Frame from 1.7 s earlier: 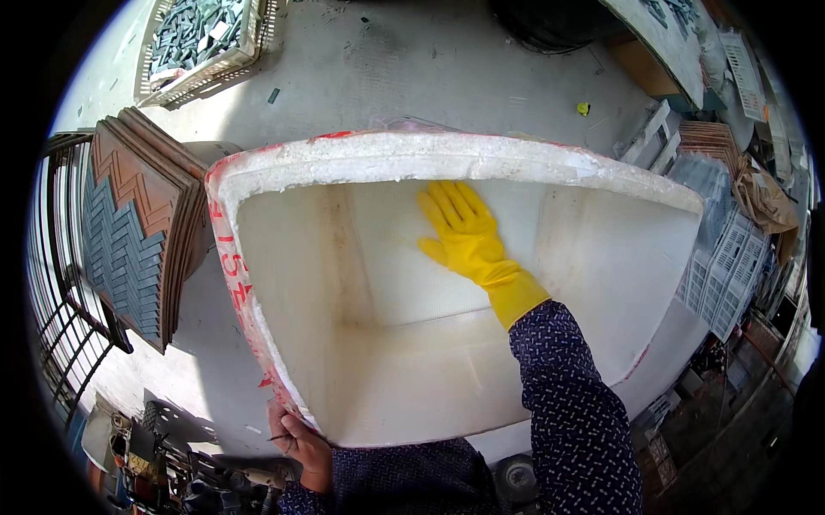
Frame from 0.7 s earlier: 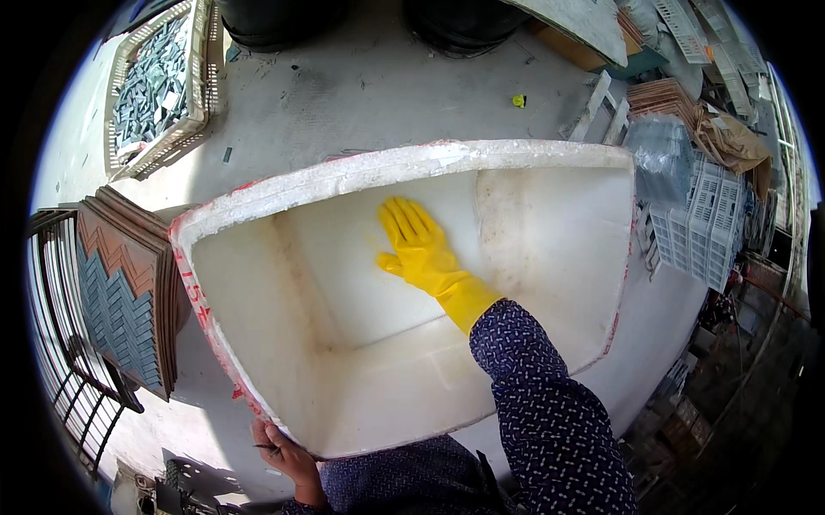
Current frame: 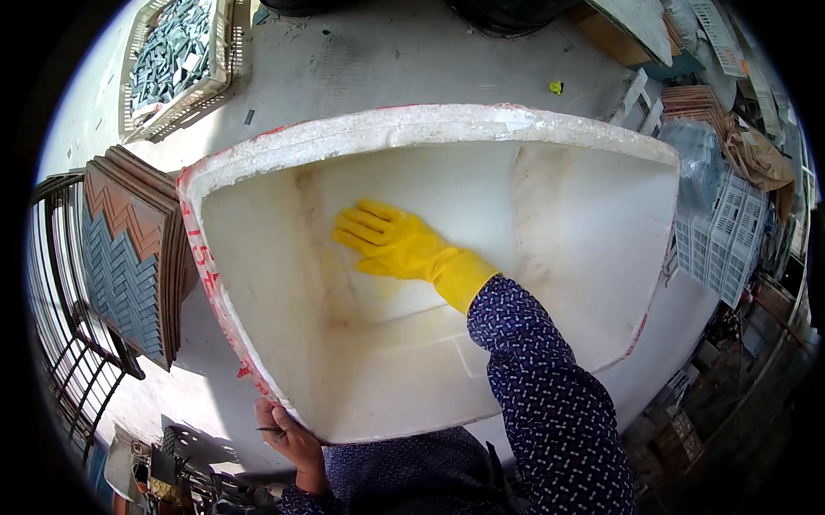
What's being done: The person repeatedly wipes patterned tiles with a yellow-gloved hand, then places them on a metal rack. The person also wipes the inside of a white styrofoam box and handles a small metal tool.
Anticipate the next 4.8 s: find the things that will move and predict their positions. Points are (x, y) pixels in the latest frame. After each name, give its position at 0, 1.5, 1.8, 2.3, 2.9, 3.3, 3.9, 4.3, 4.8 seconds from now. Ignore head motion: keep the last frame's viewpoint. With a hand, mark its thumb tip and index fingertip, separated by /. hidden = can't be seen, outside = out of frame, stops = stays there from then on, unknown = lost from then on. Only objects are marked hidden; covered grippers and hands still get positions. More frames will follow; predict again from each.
white styrofoam box: (425, 268) (435, 267) (437, 264) (441, 264) (428, 261) (418, 260) (419, 259) (425, 266) (467, 253)
small metal tweezers: (271, 430) (265, 416) (262, 418) (261, 417) (279, 415) (282, 429) (287, 434) (275, 431) (248, 422)
left hand: (274, 405)/(283, 399) (268, 395)/(278, 388) (267, 394)/(279, 392) (264, 395)/(274, 389) (284, 391)/(289, 384) (290, 401)/(294, 392) (292, 405)/(296, 398) (280, 403)/(292, 401) (258, 398)/(263, 392)
right hand: (378, 251)/(363, 219) (442, 257)/(433, 226) (445, 217)/(476, 187) (487, 197)/(502, 184) (458, 287)/(463, 288) (426, 281)/(412, 246) (424, 232)/(424, 192) (402, 281)/(382, 246) (415, 282)/(394, 262)

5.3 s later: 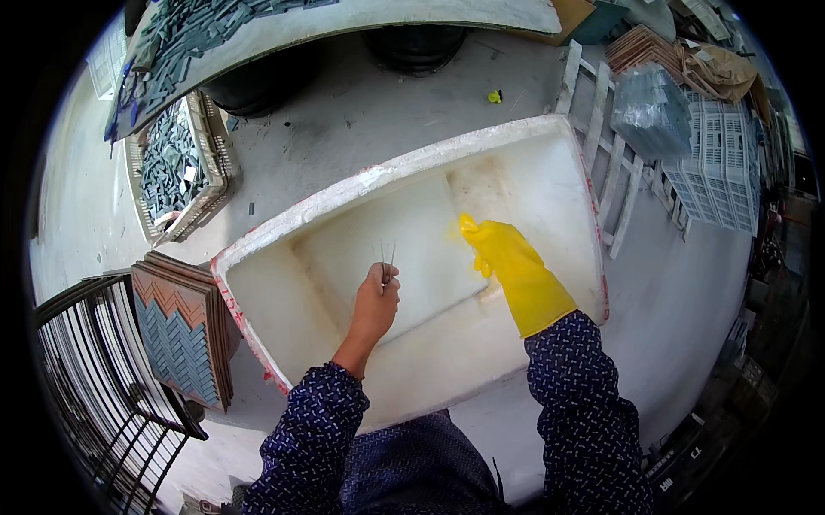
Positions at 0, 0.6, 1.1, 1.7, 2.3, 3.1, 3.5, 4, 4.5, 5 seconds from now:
small metal tweezers: (387, 263) (434, 246) (434, 245) (433, 244) (419, 267) (336, 469) (282, 482) (264, 477) (285, 470) (278, 461)
white mesh sheet: (393, 257) (393, 257) (393, 257) (393, 257) (391, 262) (407, 266) (229, 427) (177, 373) (195, 341) (198, 334)
left hand: (393, 283)/(392, 281) (429, 252)/(423, 255) (425, 248)/(420, 252) (426, 251)/(422, 253) (406, 280)/(400, 285) (335, 480)/(337, 477) (285, 491)/(289, 487) (270, 488)/(278, 486) (286, 479)/(297, 480) (280, 472)/(290, 473)
right hand: (466, 227)/(472, 247) (516, 230)/(512, 249) (503, 226)/(502, 234) (504, 221)/(501, 229) (430, 276)/(434, 267) (438, 301)/(439, 281) outside/(261, 502) (151, 366)/(153, 357) (173, 314)/(176, 316) (175, 303)/(180, 303)

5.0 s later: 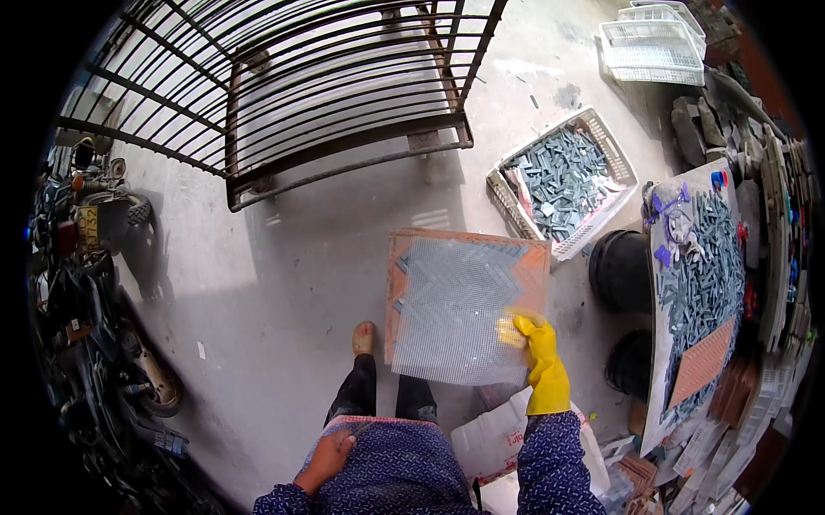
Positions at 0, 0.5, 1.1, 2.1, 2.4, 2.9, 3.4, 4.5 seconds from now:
small metal tweezers: (360, 429) (362, 430) (364, 428) (367, 427) (367, 428) (363, 431) (351, 426) (332, 412)
left hand: (354, 439)/(350, 442) (356, 439)/(352, 443) (358, 435)/(356, 439) (360, 436)/(358, 441) (360, 436)/(358, 440) (356, 440)/(353, 443) (345, 434)/(343, 439) (330, 420)/(329, 428)
right hand: (521, 318)/(513, 312) (518, 313)/(508, 309) (515, 311)/(507, 311) (528, 301)/(519, 310) (535, 298)/(527, 308) (482, 295)/(503, 269) (494, 263)/(526, 240) (477, 276)/(503, 252)

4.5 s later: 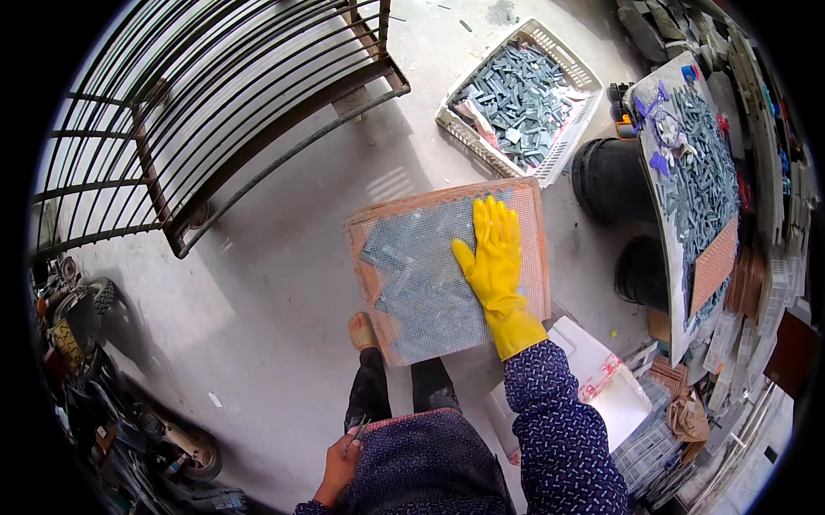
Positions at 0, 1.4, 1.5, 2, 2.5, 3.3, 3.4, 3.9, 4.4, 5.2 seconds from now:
small metal tweezers: (357, 430) (452, 429) (457, 428) (464, 452) (471, 477) (361, 442) (365, 438) (359, 439) stops
left hand: (357, 440)/(360, 447) (473, 428)/(478, 433) (478, 426)/(481, 430) (468, 442)/(467, 436) (472, 479)/(471, 470) (373, 441)/(380, 450) (375, 438)/(383, 445) (370, 443)/(376, 450) (369, 445)/(376, 453) (372, 439)/(380, 447)
right hand: (462, 242)/(484, 205) (469, 280)/(474, 245) (472, 300)/(484, 267) (508, 302)/(493, 275) (511, 312)/(487, 282) (409, 345)/(416, 308) (415, 289)/(433, 250) (420, 347)/(437, 312) (439, 339)/(426, 349) (402, 253)/(404, 227)

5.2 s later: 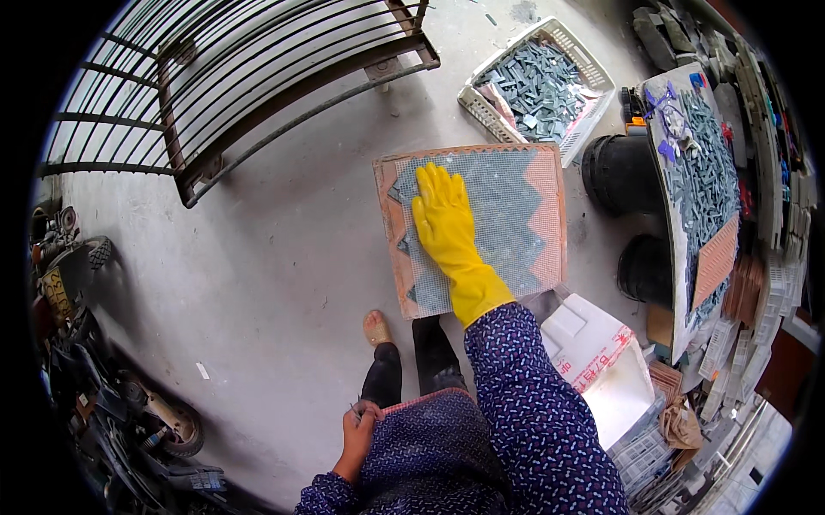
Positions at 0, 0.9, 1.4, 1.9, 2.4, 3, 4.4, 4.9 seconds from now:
small metal tweezers: (356, 413) (371, 408) (366, 409) (365, 408) (346, 410) (344, 405) (359, 396) (346, 400)
left hand: (373, 408)/(380, 417) (388, 402)/(397, 411) (384, 400)/(393, 409) (380, 402)/(390, 412) (361, 409)/(369, 419) (358, 406)/(366, 416) (374, 399)/(379, 409) (360, 404)/(365, 415)
right hand: (422, 200)/(427, 174) (425, 238)/(423, 201) (441, 238)/(437, 207) (422, 264)/(420, 235) (460, 199)/(474, 172) (418, 204)/(427, 174) (483, 276)/(509, 254) (502, 259)/(527, 240)

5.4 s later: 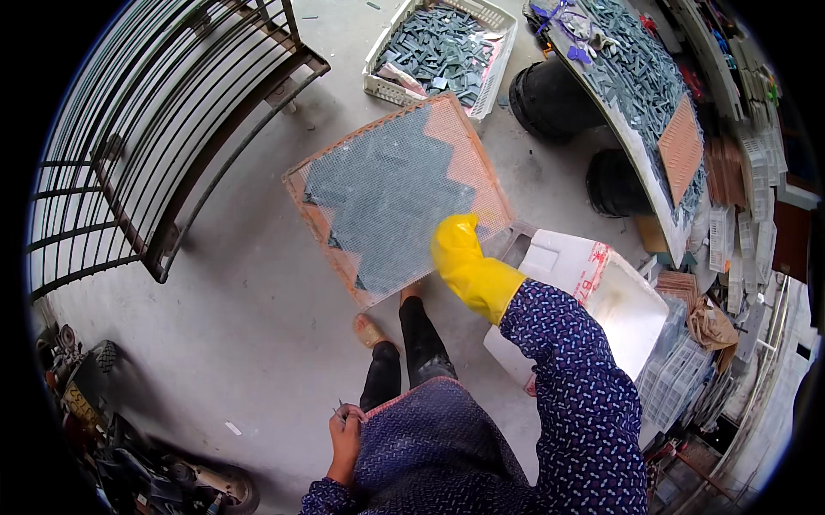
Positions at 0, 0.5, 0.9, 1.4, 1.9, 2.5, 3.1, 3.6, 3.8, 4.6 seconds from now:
small metal tweezers: (340, 412) (340, 414) (360, 412) (345, 394) (328, 378) (322, 353) (324, 286) (318, 280) (317, 284) hidden
left hand: (354, 409)/(363, 418) (354, 411)/(364, 420) (375, 404)/(384, 412) (360, 389)/(370, 396) (343, 374)/(353, 382) (339, 346)/(349, 351) (326, 281)/(322, 275) (326, 275)/(331, 280) (323, 278)/(323, 284) (365, 286)/(368, 274)
right hand: (415, 237)/(419, 222) (433, 208)/(449, 175) (326, 304)/(322, 269) (354, 160)/(370, 122) (401, 206)/(399, 172) (372, 290)/(359, 265) (393, 281)/(385, 254) (487, 292)/(500, 263) (510, 284)/(518, 258) (553, 262)/(540, 250)

